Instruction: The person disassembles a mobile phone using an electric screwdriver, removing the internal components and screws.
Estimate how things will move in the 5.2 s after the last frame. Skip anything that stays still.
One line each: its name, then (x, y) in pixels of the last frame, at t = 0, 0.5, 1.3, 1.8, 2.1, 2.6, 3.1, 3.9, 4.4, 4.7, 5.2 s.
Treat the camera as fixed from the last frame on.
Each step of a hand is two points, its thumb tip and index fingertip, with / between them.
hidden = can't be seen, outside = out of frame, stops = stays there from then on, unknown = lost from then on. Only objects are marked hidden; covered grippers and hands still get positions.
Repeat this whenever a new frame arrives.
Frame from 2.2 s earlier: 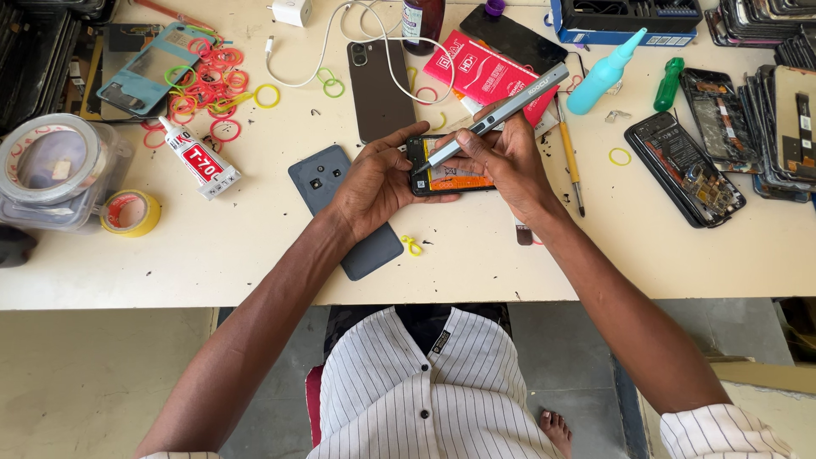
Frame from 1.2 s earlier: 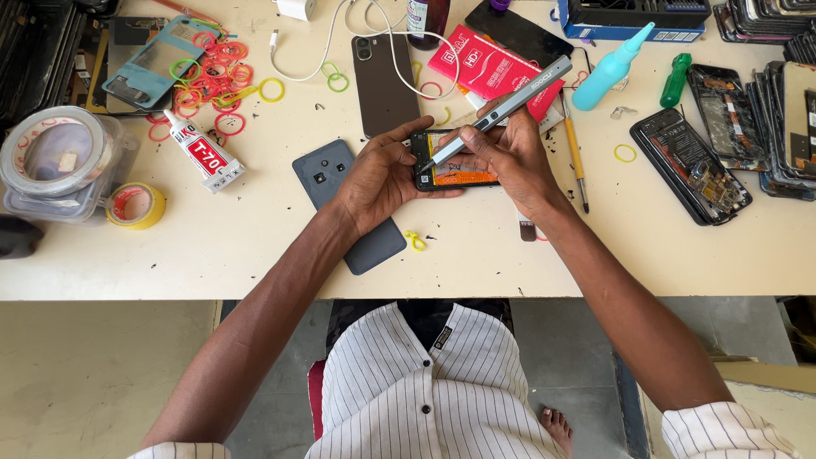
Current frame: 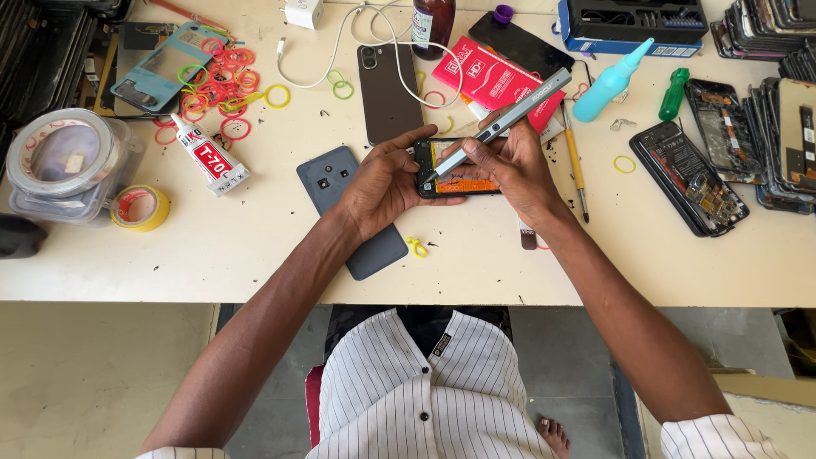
silver electric screwdriver: (502, 122) (502, 121) (500, 120) (495, 119) (490, 112) (490, 111) (492, 109) (493, 112) (507, 114) (515, 113) (522, 98)
left hand: (415, 166)/(439, 130) (413, 164)/(439, 128) (413, 164)/(439, 129) (419, 163)/(439, 131) (420, 165)/(442, 129) (426, 160)/(445, 131) (426, 159)/(445, 130) (424, 160)/(433, 141) (443, 203)/(443, 125) (441, 169)/(443, 137) (436, 141)/(443, 130)
right hand: (468, 140)/(478, 125) (467, 142)/(477, 126) (467, 138)/(478, 122) (461, 144)/(475, 125) (458, 142)/(473, 120) (461, 141)/(473, 119) (461, 140)/(473, 118) (461, 141)/(475, 119) (470, 136)/(486, 116) (468, 130)/(491, 108) (473, 111)/(499, 93)

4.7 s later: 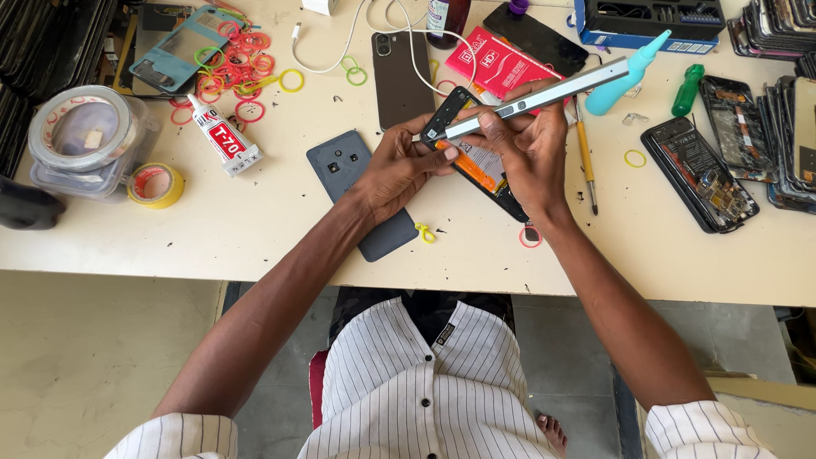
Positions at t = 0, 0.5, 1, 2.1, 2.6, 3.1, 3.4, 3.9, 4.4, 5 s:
opened black phone with exposed battery: (482, 153) (483, 146) (492, 167) (481, 174) (480, 173) stops
silver electric screwdriver: (532, 101) (540, 86) (544, 69) (553, 82) (554, 83) (552, 87) (552, 86) (546, 90) (539, 94) (536, 95)
left hand: (455, 157)/(458, 126) (451, 128)/(458, 119) (469, 146)/(457, 126) (468, 142)/(470, 114) (440, 109)/(468, 110) (437, 111)/(463, 109) (438, 115)/(464, 109) (436, 113)/(457, 106) stops
right hand: (484, 117)/(508, 96) (490, 97)/(516, 81) (492, 88)/(520, 69) (508, 91)/(531, 80) (507, 91)/(532, 78) (502, 96)/(530, 85) (503, 96)/(530, 84) (500, 103)/(524, 89) (494, 108)/(517, 93) (492, 111)/(512, 94)

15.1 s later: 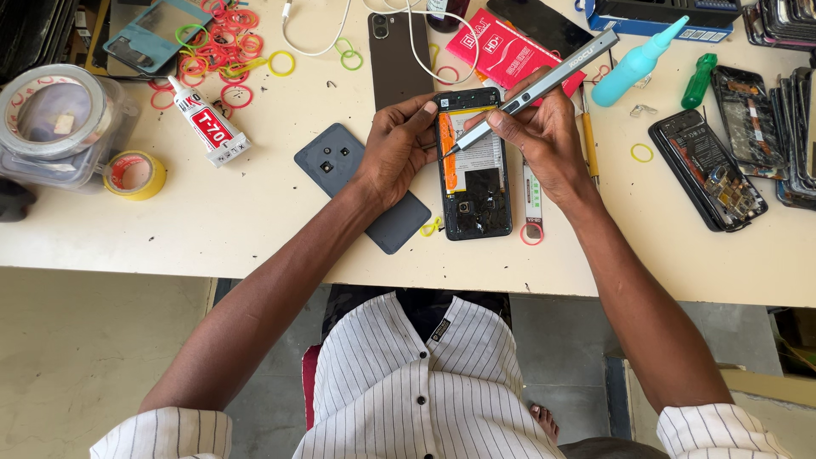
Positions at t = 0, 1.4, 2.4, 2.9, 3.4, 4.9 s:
opened black phone with exposed battery: (474, 164) (474, 162) (475, 162) (475, 162) (474, 162) (468, 133)
silver electric screwdriver: (535, 92) (528, 94) (530, 93) (532, 92) (531, 93) (556, 78)
left hand: (432, 103)/(454, 102) (431, 102)/(453, 101) (431, 101)/(453, 99) (433, 102)/(453, 98) (433, 101)/(453, 99) (417, 109)/(414, 92)
right hand: (489, 119)/(511, 97) (489, 120)/(507, 97) (487, 119)/(508, 98) (492, 116)/(509, 94) (492, 117)/(509, 95) (538, 81)/(540, 73)

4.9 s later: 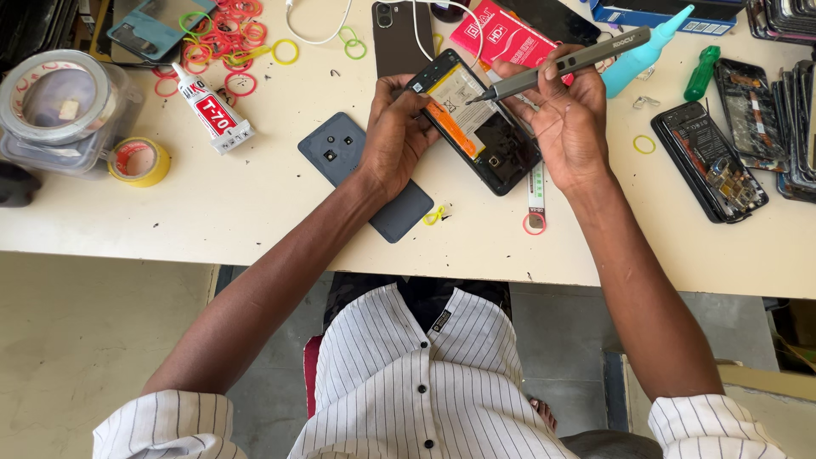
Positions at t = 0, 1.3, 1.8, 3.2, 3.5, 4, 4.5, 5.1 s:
opened black phone with exposed battery: (474, 124) (467, 165) (437, 157) (436, 174) stops
silver electric screwdriver: (565, 66) (606, 53) (582, 64) (579, 61) (581, 62) (575, 69) (576, 73) (571, 77)
left hand: (423, 98)/(420, 81) (448, 116)/(517, 123) (399, 71)/(448, 75) (412, 76)/(479, 99) stops
right hand: (547, 69)/(549, 62) (581, 51)/(592, 36) (558, 65)/(566, 51) (538, 69)/(554, 54) (539, 69)/(555, 52) (543, 73)/(550, 64) (544, 76)/(550, 65) (541, 80)/(548, 70)

